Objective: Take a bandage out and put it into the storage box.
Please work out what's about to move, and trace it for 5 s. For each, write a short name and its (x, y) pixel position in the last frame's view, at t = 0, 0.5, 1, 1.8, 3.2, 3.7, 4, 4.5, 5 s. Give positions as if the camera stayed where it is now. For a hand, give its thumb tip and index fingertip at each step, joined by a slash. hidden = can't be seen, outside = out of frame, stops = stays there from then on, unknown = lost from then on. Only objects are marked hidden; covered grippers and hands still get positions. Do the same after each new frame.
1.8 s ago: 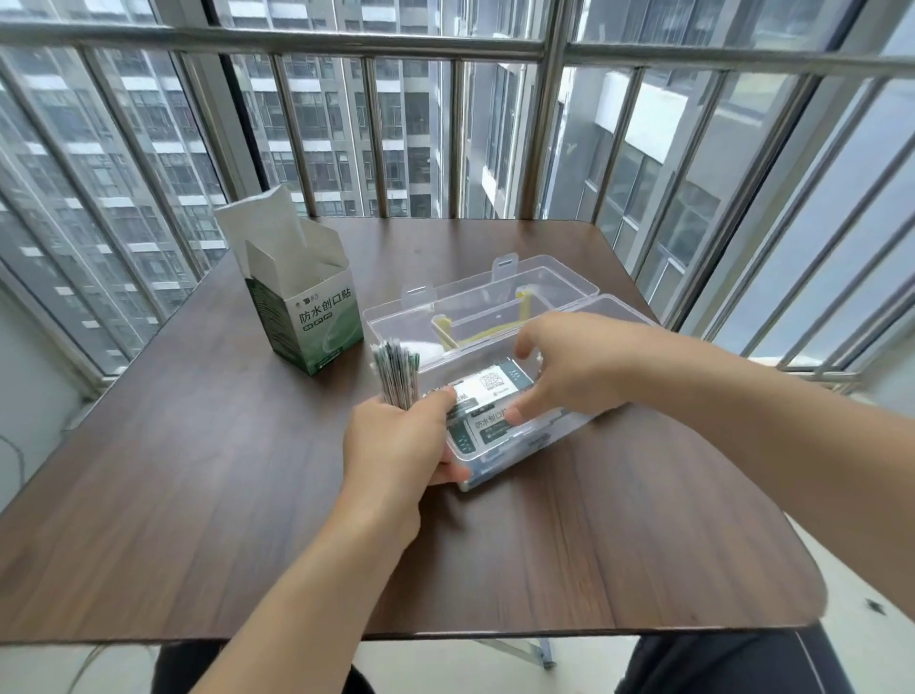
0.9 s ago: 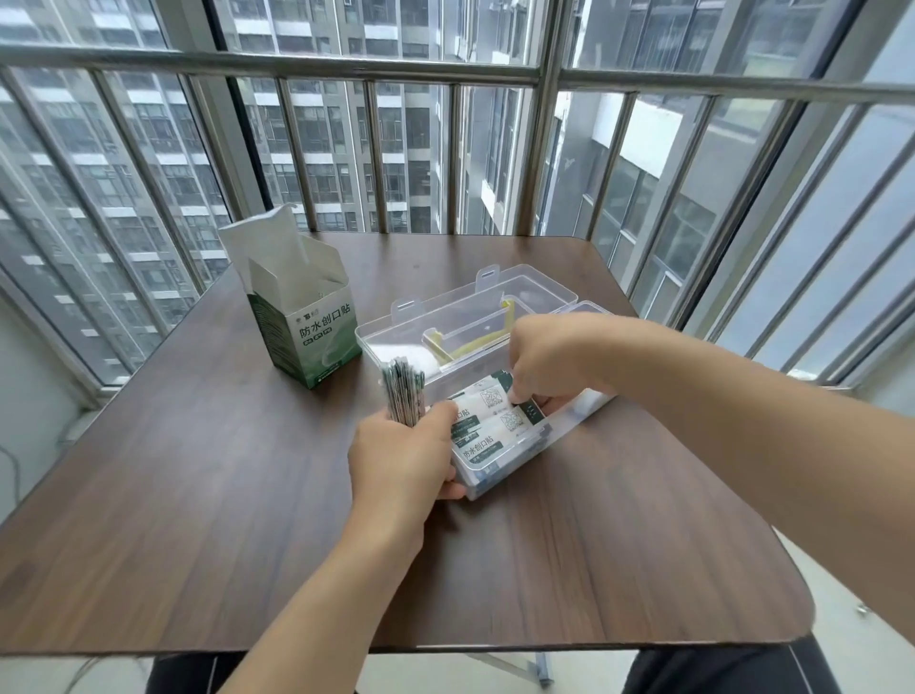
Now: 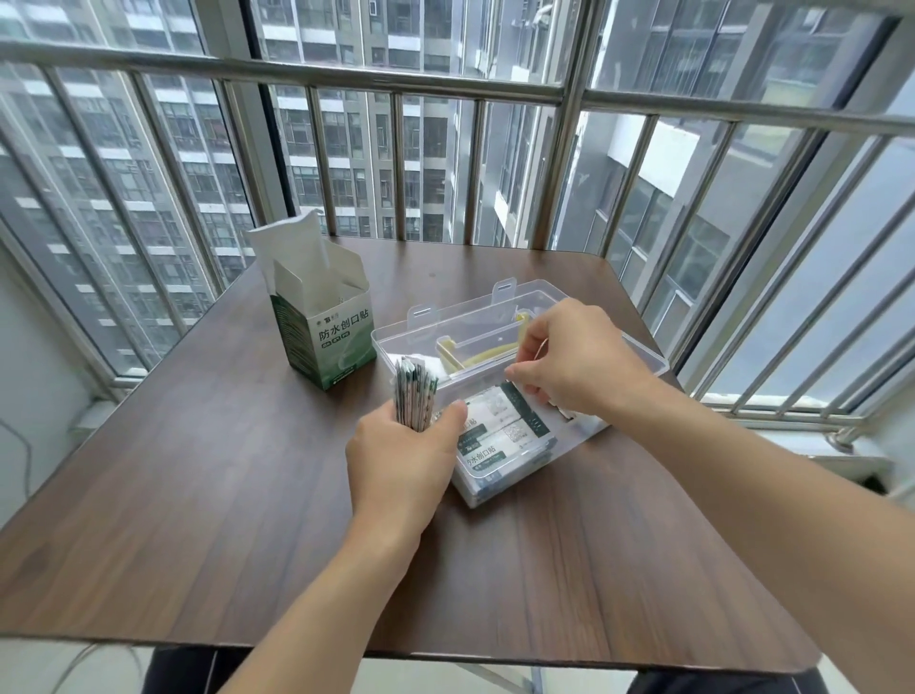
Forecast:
clear plastic storage box: (508, 384) (508, 384) (508, 384) (525, 389) (557, 415) (566, 413) (574, 412) (569, 417) (552, 419)
bundle of wrapped bandages: (415, 396) (488, 335) (501, 317) (562, 335) (602, 438) (598, 429) (590, 445) (587, 461) (587, 448)
red-printed bandage pile: (585, 393) (585, 393) (585, 393) (588, 394) (642, 468) (651, 460) (646, 456) (653, 463) (647, 449)
left hand: (462, 396)/(451, 424) (551, 404)/(559, 388) (552, 326)/(543, 346) (575, 352)/(579, 373) (620, 458)/(594, 453) (608, 451)/(582, 444) (588, 459)/(565, 453) (598, 487)/(557, 474) (597, 472)/(552, 456)
right hand: (510, 372)/(527, 377) (462, 423)/(435, 252) (603, 292)/(593, 262) (625, 389)/(574, 392) (638, 460)/(612, 439) (636, 454)/(668, 464) (677, 500)/(692, 472) (668, 485)/(652, 474) (618, 435)/(641, 402)

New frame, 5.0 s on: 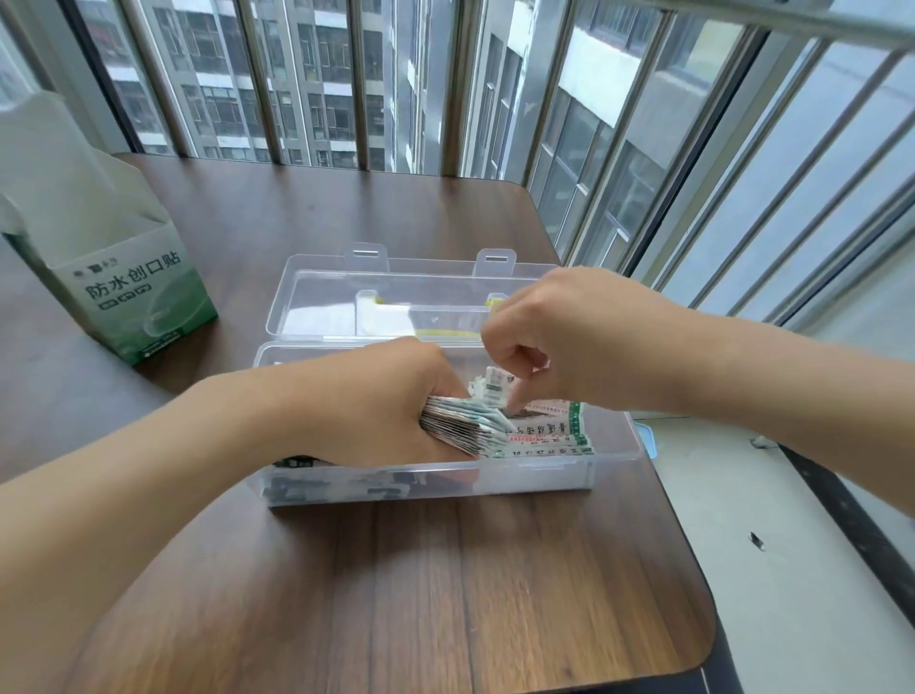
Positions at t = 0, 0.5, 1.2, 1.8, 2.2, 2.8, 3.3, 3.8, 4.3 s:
bundle of wrapped bandages: (463, 425) (433, 334) (439, 382) (433, 358) (424, 337) (426, 341) stops
red-printed bandage pile: (535, 422) (528, 445) (508, 437) (504, 435) (503, 421) (510, 424) stops
left hand: (476, 454)/(417, 440) (456, 389)/(414, 389) (454, 420)/(467, 439) (444, 402)/(411, 414) (450, 386)/(419, 411) (451, 387)/(421, 411) (450, 388)/(419, 405) stops
right hand: (507, 403)/(530, 364) (499, 463)/(453, 470) (503, 453)/(453, 454) (548, 427)/(528, 439) (529, 437)/(528, 417) (512, 458)/(510, 423) (520, 397)/(528, 406) (512, 372)/(528, 371) (496, 397)/(496, 404)

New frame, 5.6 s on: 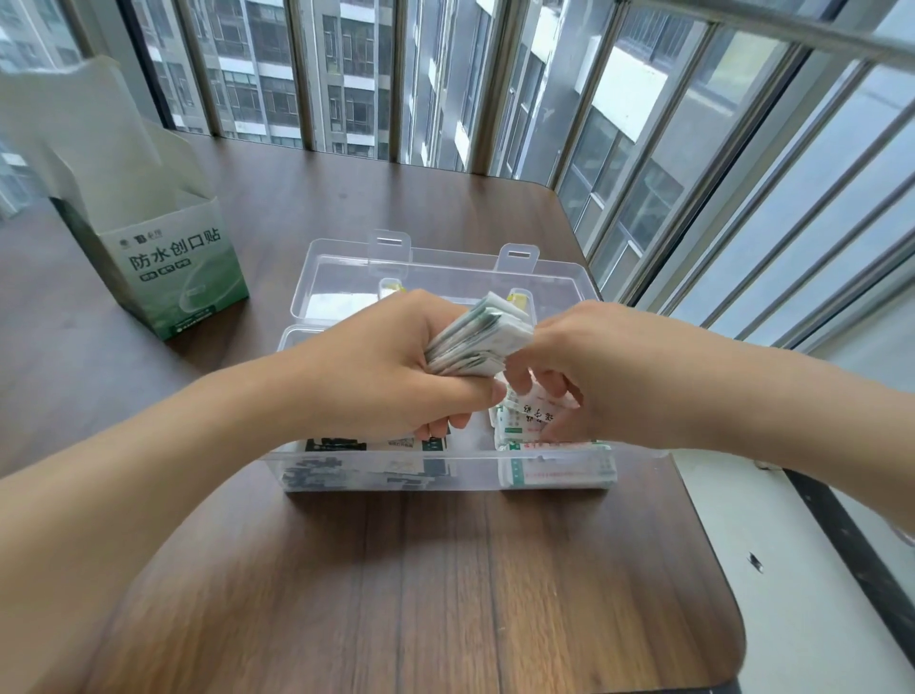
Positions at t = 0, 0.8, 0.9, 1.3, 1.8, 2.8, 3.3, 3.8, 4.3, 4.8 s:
bundle of wrapped bandages: (476, 339) (479, 338) (479, 332) (486, 325) (516, 310) (516, 309) (520, 308) (503, 299) (521, 309) (526, 308)
red-printed bandage pile: (546, 426) (546, 432) (547, 431) (564, 411) stops
left hand: (503, 383)/(497, 399) (505, 385)/(478, 398) (504, 381)/(476, 399) (549, 317)/(547, 336) (553, 265)/(580, 286) (531, 261)/(554, 297) (506, 262)/(541, 297) (519, 271)/(534, 276) (512, 252)/(568, 287) (512, 258)/(564, 293)
right hand: (537, 425)/(516, 400) (532, 425)/(534, 424) (538, 421)/(545, 426) (474, 436)/(459, 215) (496, 401)/(511, 249) (556, 286)/(534, 289) (562, 294)/(538, 286) (567, 284)/(541, 281) (549, 292)/(534, 274) (570, 295)/(547, 282)

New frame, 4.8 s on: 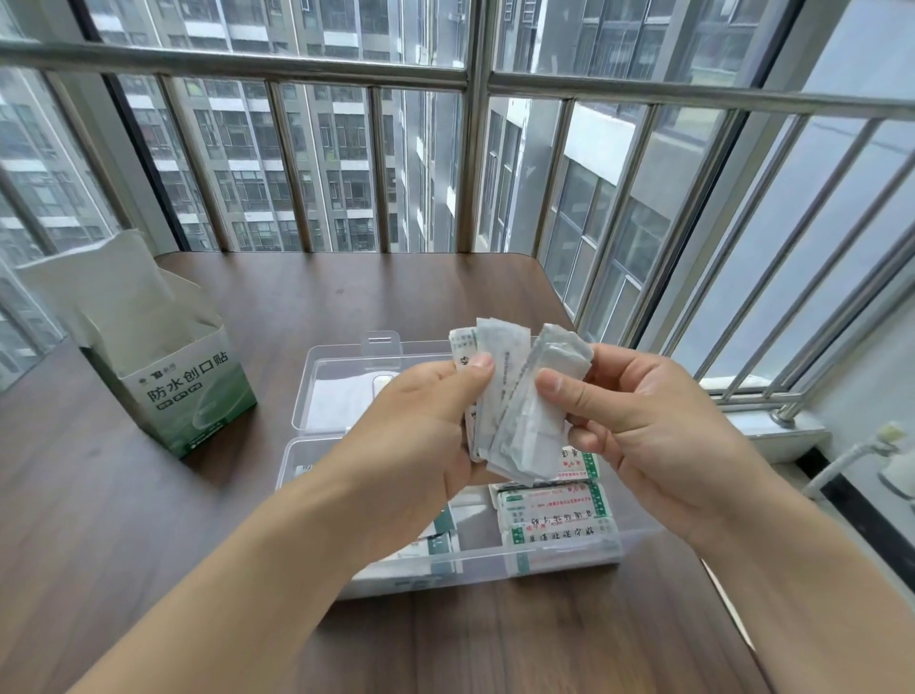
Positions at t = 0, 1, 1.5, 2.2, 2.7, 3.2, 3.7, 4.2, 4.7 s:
bundle of wrapped bandages: (508, 401) (484, 394) (497, 400) (490, 403) (485, 397) (461, 379) (441, 385) (414, 386) (368, 381)
dark green bandage packets: hidden (573, 321) (512, 437) (520, 437) (527, 426) (533, 425) (527, 428) (505, 436) (514, 418)
right hand: (544, 389)/(525, 372) (569, 332)/(592, 302) (516, 461)/(503, 440) (520, 416)/(523, 355) (530, 386)/(528, 369) (531, 392)/(521, 377) (525, 398)/(515, 387) (503, 406)/(491, 395) (520, 386)/(493, 372)

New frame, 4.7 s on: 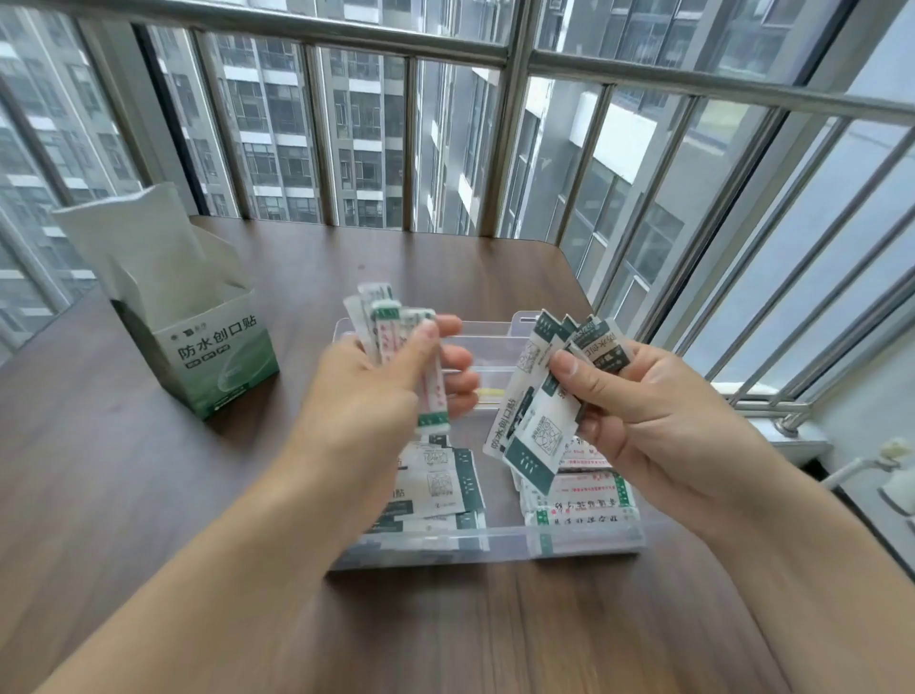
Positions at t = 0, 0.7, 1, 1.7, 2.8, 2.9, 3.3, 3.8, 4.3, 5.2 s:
bundle of wrapped bandages: (403, 355) (283, 390) (277, 405) (314, 399) (272, 425) (278, 428) (285, 426) (297, 425) (306, 419) (291, 402)
dark green bandage packets: (550, 401) (386, 476) (366, 510) (379, 499) (348, 531) (351, 520) (351, 510) (358, 499) (370, 541) (370, 541)
few red-printed bandages: hidden hidden hidden hidden hidden (379, 512) (370, 522) (380, 515) (382, 487) (380, 494)
left hand: (431, 326)/(459, 331) (356, 398)/(312, 424) (363, 473)/(307, 446) (360, 443)/(328, 441) (362, 494)/(293, 484) (360, 504)/(293, 488) (352, 496)/(305, 491) (351, 525)/(329, 500) (348, 514)/(333, 484) (348, 465)/(289, 460)
right hand: (561, 369)/(530, 354) (364, 497)/(346, 434) (364, 522)/(339, 425) (432, 514)/(451, 506) (393, 525)/(385, 513) (395, 523)/(393, 505) (396, 530)/(399, 526) (408, 528)/(397, 512) (404, 481)/(415, 483) (403, 508)/(408, 506)

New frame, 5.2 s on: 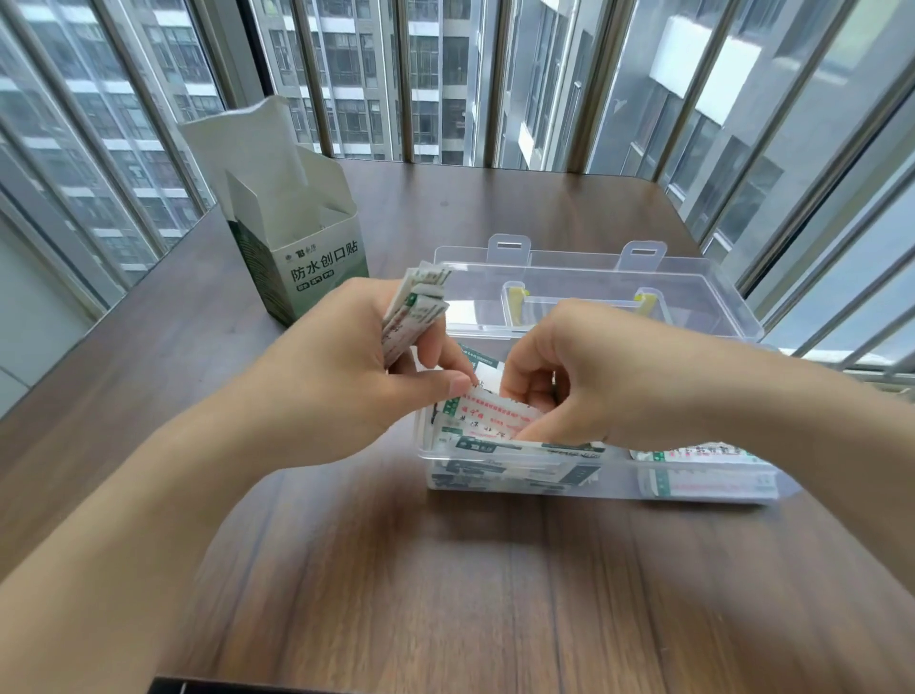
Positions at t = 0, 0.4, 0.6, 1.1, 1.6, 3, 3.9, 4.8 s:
bundle of wrapped bandages: (413, 315) (398, 304) (403, 303) (413, 233) (455, 235) (591, 243) (590, 287) (490, 264)
few red-printed bandages: (493, 416) (507, 400) (525, 367) (553, 281) (584, 262) (626, 234) (622, 292) (563, 256)
left hand: (463, 385)/(415, 370) (478, 333)/(402, 368) (494, 312)/(444, 372) (531, 275)/(464, 272) (557, 225)/(532, 241) (671, 219)/(680, 254) (653, 275)/(675, 287) (531, 214)/(598, 259)
right hand: (516, 432)/(524, 430) (500, 441)/(534, 435) (516, 417)/(517, 395) (539, 281)/(534, 286) (584, 226)/(570, 235) (607, 271)/(572, 291) (559, 407)/(540, 148) (589, 222)/(578, 168)

